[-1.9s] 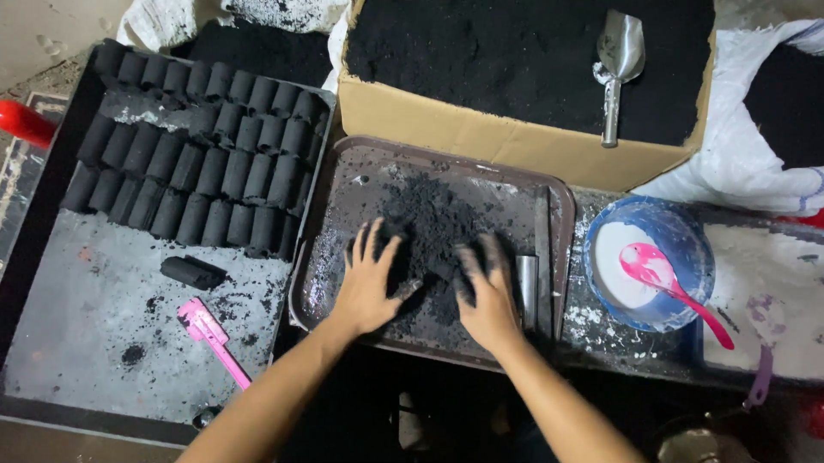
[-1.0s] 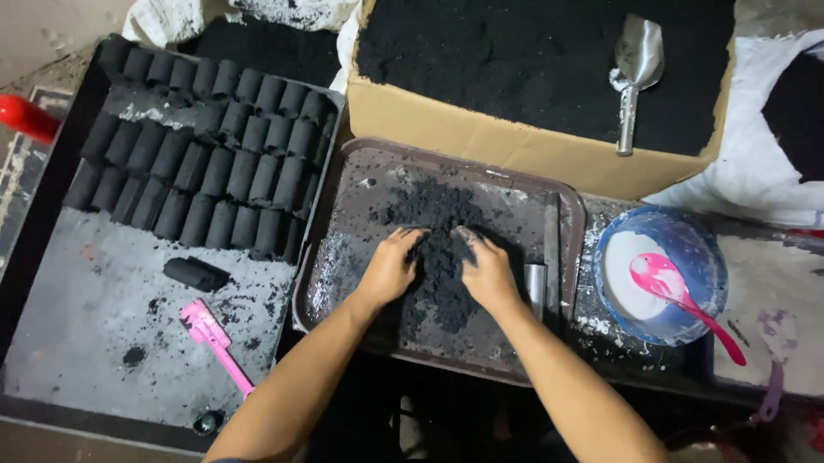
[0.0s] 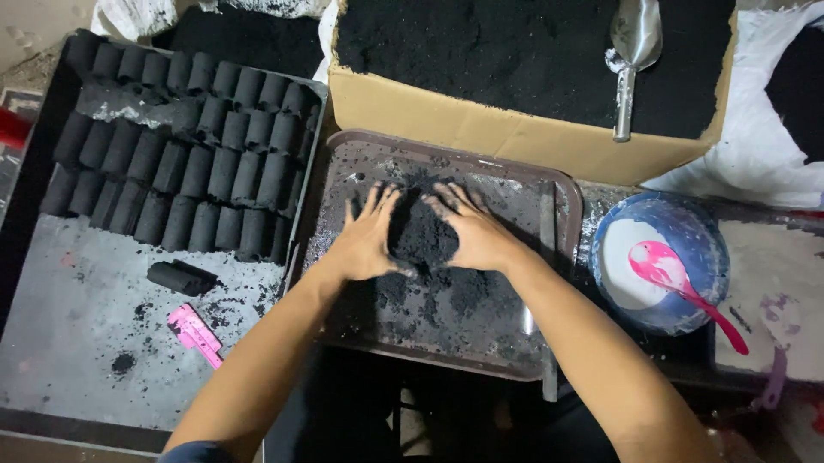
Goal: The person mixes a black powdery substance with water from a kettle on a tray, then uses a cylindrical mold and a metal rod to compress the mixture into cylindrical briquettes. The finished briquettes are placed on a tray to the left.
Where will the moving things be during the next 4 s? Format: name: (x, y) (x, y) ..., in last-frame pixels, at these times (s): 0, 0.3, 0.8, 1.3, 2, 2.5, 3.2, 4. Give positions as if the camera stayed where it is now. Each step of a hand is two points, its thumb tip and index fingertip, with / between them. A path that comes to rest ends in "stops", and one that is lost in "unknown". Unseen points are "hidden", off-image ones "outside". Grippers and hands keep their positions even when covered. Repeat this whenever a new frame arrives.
clump of damp black charcoal mixture: (421, 234) (427, 232) (419, 223) (439, 221) (432, 258) (433, 223) (445, 244) (428, 242)
left hand: (420, 281)/(400, 193) (426, 271)/(409, 204) (426, 234)/(417, 194) (433, 234)/(423, 205) (408, 286)/(422, 231) (416, 236)/(419, 216) (456, 236)/(448, 243) (400, 242)/(408, 202)
right hand: (436, 274)/(424, 195) (445, 263)/(440, 224) (435, 239)/(424, 213) (438, 244)/(458, 224) (449, 289)/(431, 227) (444, 225)/(448, 204) (450, 226)/(442, 234) (460, 257)/(462, 223)

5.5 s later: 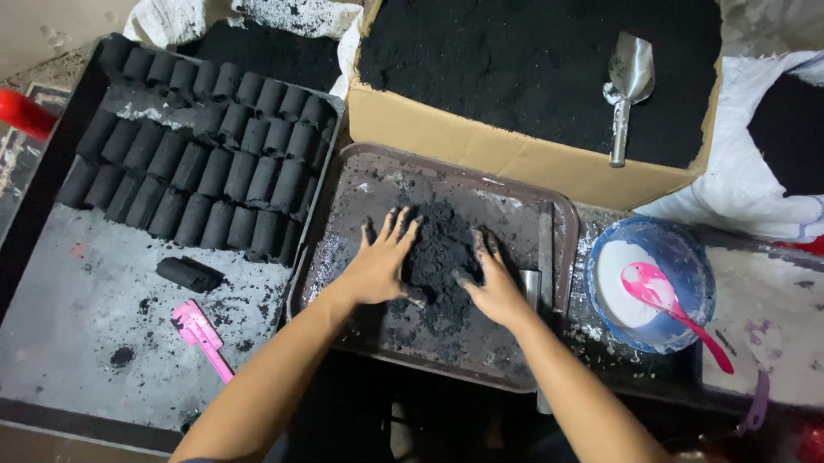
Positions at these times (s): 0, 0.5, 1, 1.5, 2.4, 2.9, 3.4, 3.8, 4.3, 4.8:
left hand: (410, 302)/(419, 221) (419, 278)/(435, 229) (407, 264)/(420, 235) (448, 277)/(419, 226) (405, 226)/(419, 187) (439, 222)/(442, 204) (417, 243)/(415, 208) (390, 335)/(401, 261) (400, 343)/(409, 260) (405, 304)/(419, 215)
right hand: (460, 286)/(472, 252) (458, 284)/(457, 250) (459, 268)/(449, 239) (446, 275)/(459, 242) (454, 219)/(453, 214) (453, 229)/(455, 212) (466, 242)/(475, 221) (439, 357)/(432, 290) (443, 337)/(436, 285) (446, 307)/(425, 223)

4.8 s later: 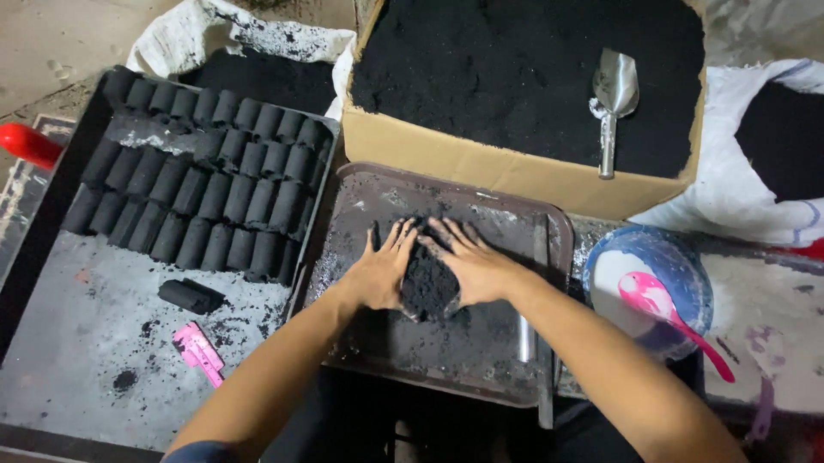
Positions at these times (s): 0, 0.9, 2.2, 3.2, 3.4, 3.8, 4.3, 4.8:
clump of damp black charcoal mixture: (429, 277) (434, 268) (430, 265) (424, 276) (424, 274) (439, 249) stops
left hand: (404, 321)/(417, 233) (421, 295)/(429, 251) (412, 281)/(426, 245) (418, 319)/(401, 241) (421, 321)/(403, 242) (440, 251)/(433, 230) (447, 245)/(438, 243) (425, 238)/(419, 256)
right hand: (445, 324)/(423, 241) (443, 292)/(438, 242) (450, 286)/(439, 244) (418, 255)/(412, 246) (432, 271)/(429, 247) (442, 262)/(450, 244) (453, 246)/(443, 239) (449, 245)/(455, 249)

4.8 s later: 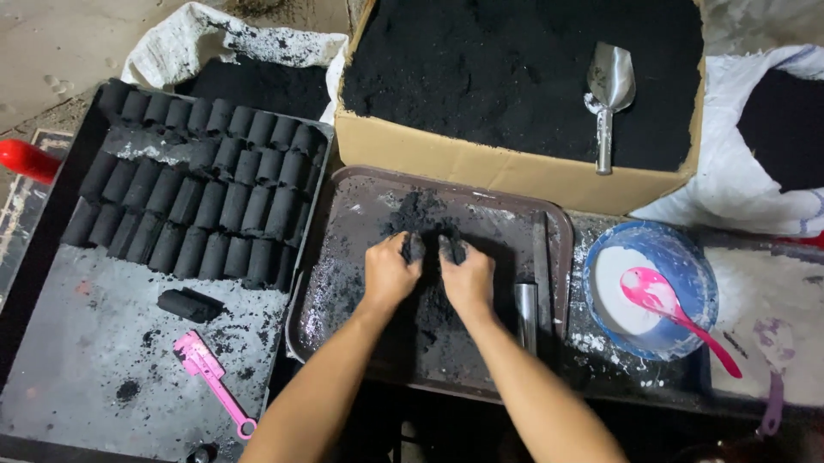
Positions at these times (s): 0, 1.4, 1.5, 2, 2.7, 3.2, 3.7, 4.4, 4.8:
clump of damp black charcoal mixture: (431, 255) (420, 275) (423, 275) (422, 267) (421, 269) (418, 267) (419, 269) (420, 270) (428, 296)
left hand: (416, 239)/(410, 258) (400, 305)/(413, 255) (406, 282)/(416, 254) (406, 314)/(403, 241) (405, 252)/(386, 218) (418, 279)/(421, 233) (397, 285)/(414, 243) (407, 279)/(370, 259) (419, 346)/(419, 269)
right hand: (441, 245)/(448, 249) (447, 296)/(430, 263) (444, 279)/(432, 254) (435, 269)/(433, 215) (446, 275)/(479, 252) (427, 279)/(427, 247) (438, 282)/(432, 242) (428, 252)/(436, 222) (428, 336)/(424, 267)

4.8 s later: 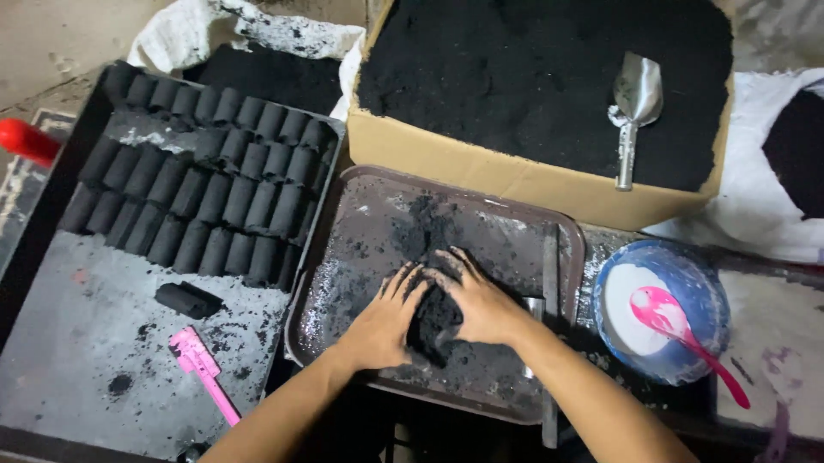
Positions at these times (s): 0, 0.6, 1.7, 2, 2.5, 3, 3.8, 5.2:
clump of damp black charcoal mixture: (436, 309) (433, 259) (423, 277) (422, 279) (419, 275) (441, 257) (442, 247) (419, 287)
left hand: (424, 360)/(428, 280) (409, 276)/(419, 237) (392, 282)/(411, 255) (405, 288)/(408, 236) (419, 279)/(403, 241) (436, 261)/(432, 244) (435, 245)/(436, 249) (418, 306)/(417, 254)
right hand: (434, 350)/(433, 277) (447, 268)/(450, 237) (454, 283)/(443, 263) (447, 278)/(425, 252) (426, 278)/(424, 247) (445, 253)/(455, 241) (449, 239)/(450, 247) (426, 308)/(424, 263)

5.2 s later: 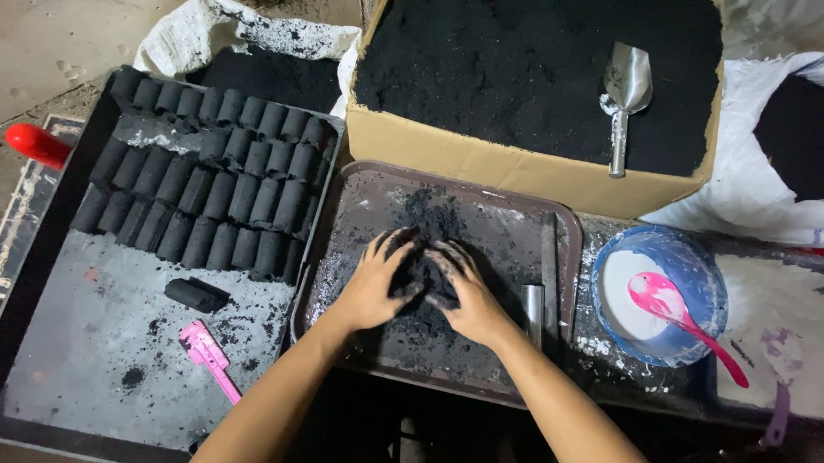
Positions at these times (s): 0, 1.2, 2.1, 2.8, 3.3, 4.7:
clump of damp black charcoal mixture: (420, 274) (419, 264) (429, 251) (428, 253) (427, 252) (443, 253)
left hand: (419, 292)/(418, 242) (433, 293)/(387, 238) (411, 240)/(426, 224) (382, 288)/(375, 259) (401, 243)/(406, 219) (396, 228)/(381, 221)
right hand: (427, 294)/(424, 251) (418, 234)/(412, 229) (439, 261)/(449, 249) (444, 301)/(475, 263) (443, 259)/(449, 235) (435, 252)/(460, 233)

